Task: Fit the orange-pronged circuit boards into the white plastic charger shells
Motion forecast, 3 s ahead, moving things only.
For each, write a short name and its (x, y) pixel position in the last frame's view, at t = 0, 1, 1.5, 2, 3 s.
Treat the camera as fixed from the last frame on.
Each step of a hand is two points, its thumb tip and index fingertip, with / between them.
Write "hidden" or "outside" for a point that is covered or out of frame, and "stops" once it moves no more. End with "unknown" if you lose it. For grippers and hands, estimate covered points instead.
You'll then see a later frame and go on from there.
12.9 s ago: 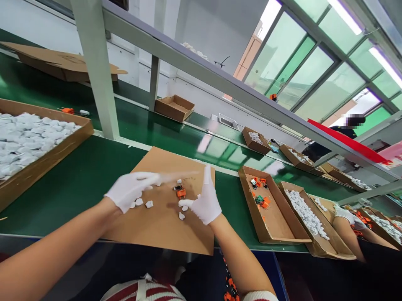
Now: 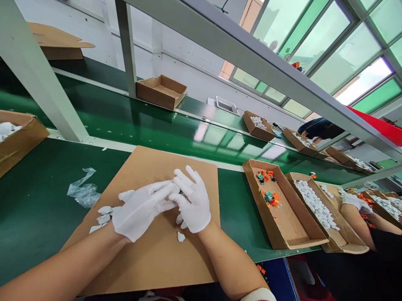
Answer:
orange-pronged circuit board: hidden (177, 176) (178, 191) (184, 179) (183, 186)
white plastic charger shell: hidden (176, 184) (180, 188) (177, 190) (177, 198)
right hand: (175, 191)/(169, 181) (176, 191)/(180, 168) (182, 184)/(176, 177) (172, 194)/(191, 170) (169, 197)/(168, 192)

